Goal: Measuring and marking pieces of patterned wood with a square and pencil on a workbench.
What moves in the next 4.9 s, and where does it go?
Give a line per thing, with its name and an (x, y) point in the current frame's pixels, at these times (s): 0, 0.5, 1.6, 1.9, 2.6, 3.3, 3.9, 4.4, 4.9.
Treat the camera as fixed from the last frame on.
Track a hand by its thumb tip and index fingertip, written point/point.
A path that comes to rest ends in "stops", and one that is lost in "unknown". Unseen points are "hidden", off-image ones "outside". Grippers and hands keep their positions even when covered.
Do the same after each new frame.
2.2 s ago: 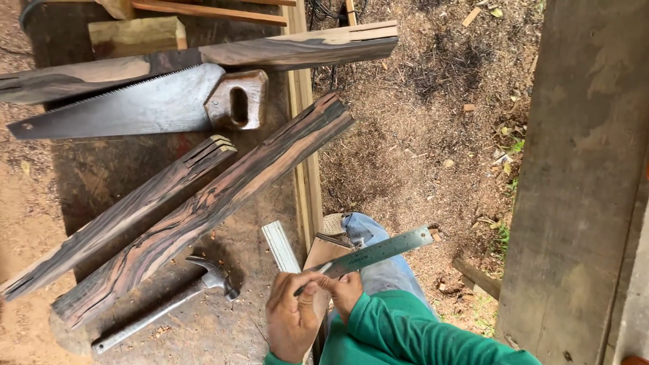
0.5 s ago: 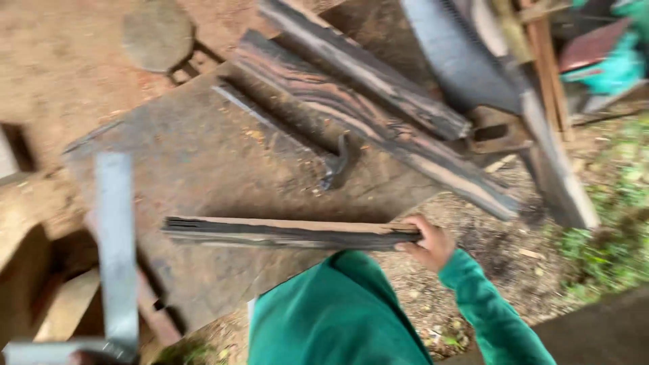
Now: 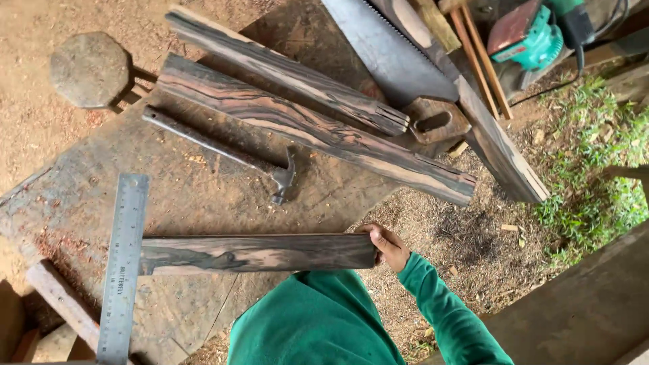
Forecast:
metal try square: hidden hidden outside outside outside outside outside outside (106, 299)
black and silver pen: hidden hidden outside outside outside outside outside outside (116, 364)
dark wood plank with pale patches: (259, 253) (263, 255) (218, 280) (189, 324) (206, 323) (210, 317) (229, 298) (241, 288) (236, 288)
right hand: (373, 233)/(360, 236) (367, 260)/(360, 250) (215, 288)/(209, 242) (212, 310)/(204, 285) (222, 308)/(205, 301) (220, 314)/(197, 300) (223, 323)/(198, 284) (311, 272)/(332, 225) (364, 258)/(374, 241)

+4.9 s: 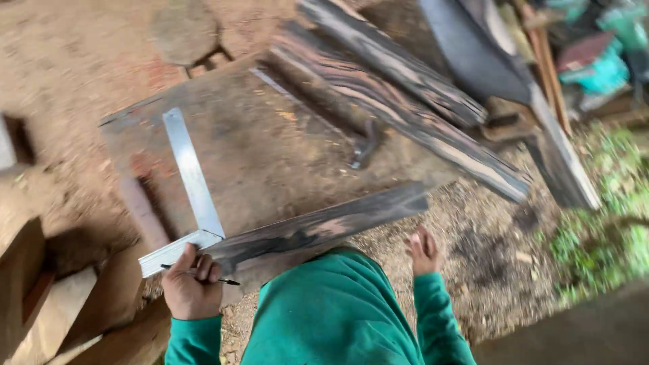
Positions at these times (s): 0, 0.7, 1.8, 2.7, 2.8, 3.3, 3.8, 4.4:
metal try square: (203, 213) (251, 171) (181, 313) (210, 275) (179, 261) (237, 246) (247, 249) (226, 253)
black and silver pen: (203, 275) (258, 237) outside hidden hidden hidden hidden (201, 320)
dark wood plank with pale patches: (314, 230) (350, 220) hidden hidden hidden hidden hidden hidden
dark striped plank with slotted end: (393, 61) (393, 61) (316, 223) (242, 249) (242, 249) (242, 249) (242, 249) (266, 232)
left hand: (187, 248)/(188, 255) (235, 204)/(241, 209) (195, 361)/outside (229, 312)/(212, 302) (229, 308)/(204, 300) (245, 312)/(235, 310) (253, 314)/(257, 326) (213, 312)/(206, 315)
right hand: (414, 239)/(424, 226) (403, 206)/(421, 164) (355, 199)/(354, 185) (226, 292)/(198, 280) (213, 266)/(191, 245) (248, 237)/(240, 219) (247, 224)/(226, 224) (228, 229)/(230, 221)

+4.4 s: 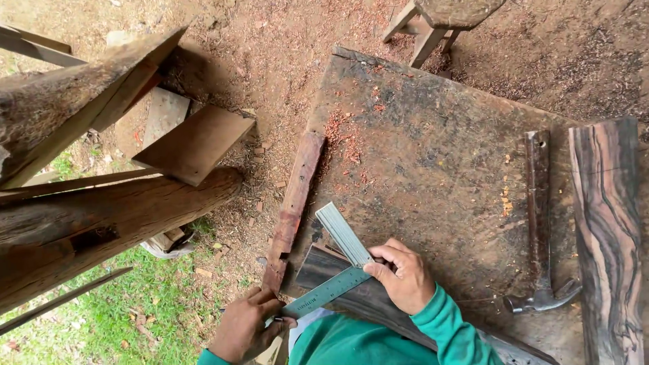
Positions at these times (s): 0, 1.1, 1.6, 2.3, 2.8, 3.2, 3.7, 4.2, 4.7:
metal try square: (343, 282) (344, 280) (346, 280) (346, 280) (337, 284) (340, 283) (344, 281) (340, 293) (284, 291)
black and silver pen: (279, 319) (310, 294) (313, 292) (316, 293) (280, 308) (297, 298) (305, 295) (261, 289) (259, 347)
dark striped plank with slotted end: (401, 312) (421, 315) (422, 316) (423, 317) (414, 319) (418, 315) (423, 316) (399, 321) (364, 298)
left hand: (295, 327)/(283, 314) (324, 290)/(325, 285) (329, 286)/(330, 281) (330, 289)/(331, 281) (295, 303)/(295, 294) (312, 292)/(313, 284) (320, 293)/(321, 285) (295, 323)/(277, 294) (283, 339)/(263, 325)
right hand: (366, 267)/(369, 254) (363, 271)/(367, 265) (363, 271)/(369, 266) (364, 272)/(369, 266) (363, 273)/(369, 269) (363, 274)/(368, 268) (363, 274)/(368, 268) (379, 277)/(383, 276) (373, 347)/(385, 290)

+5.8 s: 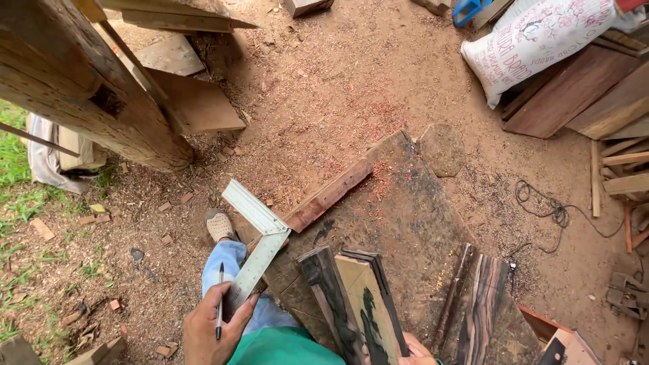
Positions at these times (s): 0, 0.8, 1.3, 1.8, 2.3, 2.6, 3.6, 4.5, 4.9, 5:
metal try square: (264, 250) (212, 249) (299, 262) (315, 276) (314, 276) (315, 275) (251, 238) (264, 241) (329, 278) (330, 283)
black and silver pen: (220, 300) (182, 305) hidden hidden hidden hidden (200, 312) (214, 318) (266, 336) (273, 339)
dark striped plank with slotted end: (373, 314) (344, 325) (360, 327) (349, 318) (347, 315) (346, 316) (354, 334) (368, 340) stops
left hand: (253, 299)/(234, 286) (201, 305)/(204, 290) (265, 297)/(267, 298) (278, 298)/(274, 309) (276, 299)/(273, 310) (277, 298)/(273, 308) (229, 283)/(233, 290) (242, 290)/(246, 303) (296, 316)/(296, 326) (300, 321)/(298, 332)
right hand: (402, 351)/(375, 325) outside/(359, 314) (346, 354)/(384, 313) (335, 325)/(349, 290) (333, 325)/(344, 289) (332, 326)/(342, 287) (351, 364)/(362, 322) (371, 341)/(374, 319) (349, 351)/(371, 326) (349, 348)/(380, 326)

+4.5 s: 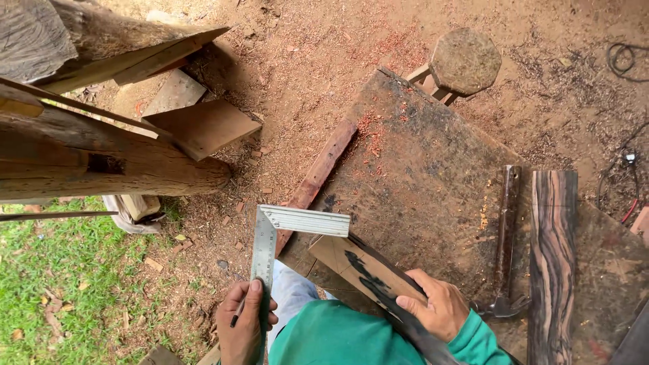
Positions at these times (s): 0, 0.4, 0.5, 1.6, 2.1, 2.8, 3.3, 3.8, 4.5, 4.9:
metal try square: (265, 233) (336, 250) (338, 254) (338, 284) (338, 285) (338, 285) (339, 282) (337, 284) (226, 245) (298, 258)
black and silver pen: (237, 312) (285, 318) (292, 319) (303, 335) (302, 339) (300, 341) (300, 317) (287, 337) (226, 322) (278, 323)
dark striped plank with slotted end: (396, 299) (391, 297) (388, 299) (362, 299) (363, 298) (364, 300) (366, 302) (365, 301) (380, 299) (375, 293)
left hand: (255, 283)/(266, 292) (308, 295)/(313, 303) (313, 298)/(317, 308) (316, 321)/(315, 326) (315, 322)/(315, 325) (310, 321)/(310, 320) (316, 305)/(315, 297) (306, 314)/(305, 302) (242, 295)/(250, 297) (288, 304)/(293, 305)
right hand: (396, 300)/(400, 276) (379, 314)/(393, 285) (376, 311)/(397, 285) (354, 307)/(345, 284) (354, 306)/(344, 282) (355, 306)/(344, 282) (355, 307)/(344, 283) (354, 306)/(344, 282) (400, 344)/(391, 295) (375, 316)/(397, 276)

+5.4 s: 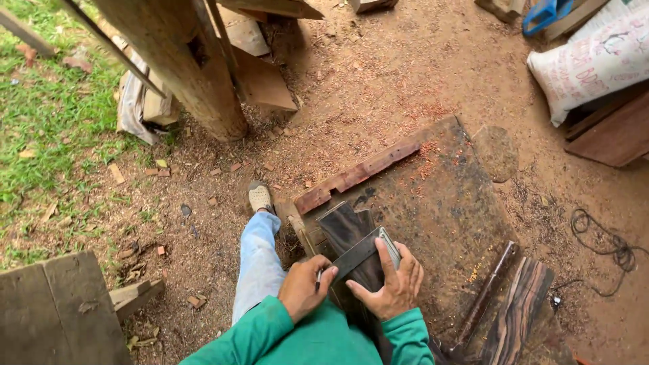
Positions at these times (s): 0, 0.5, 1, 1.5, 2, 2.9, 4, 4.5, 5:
metal try square: (360, 251) (355, 250) (354, 251) (356, 251) (362, 245) (373, 237) (364, 245) (318, 187) (267, 125)
black and silver pen: (318, 276) (316, 273) (312, 273) (309, 275) (330, 261) (349, 242) (297, 267) hidden hidden
dark striped plank with slotted end: (367, 279) (365, 275) (365, 276) (365, 278) (371, 279) (388, 265) (396, 282) (393, 291) (620, 297)
left hand: (334, 270)/(330, 270) (330, 265)/(326, 265) (328, 267)/(324, 267) (322, 263)/(319, 258) (347, 256)/(349, 245) (362, 239)/(366, 231) (319, 262)/(319, 255) unknown
right hand: (348, 282)/(379, 239) (349, 281)/(368, 242) (348, 282)/(367, 243) (351, 281)/(371, 242) (351, 281)/(374, 241) (364, 269)/(384, 233) (362, 276)/(382, 238) (359, 292)/(402, 266) (557, 364)/(574, 342)

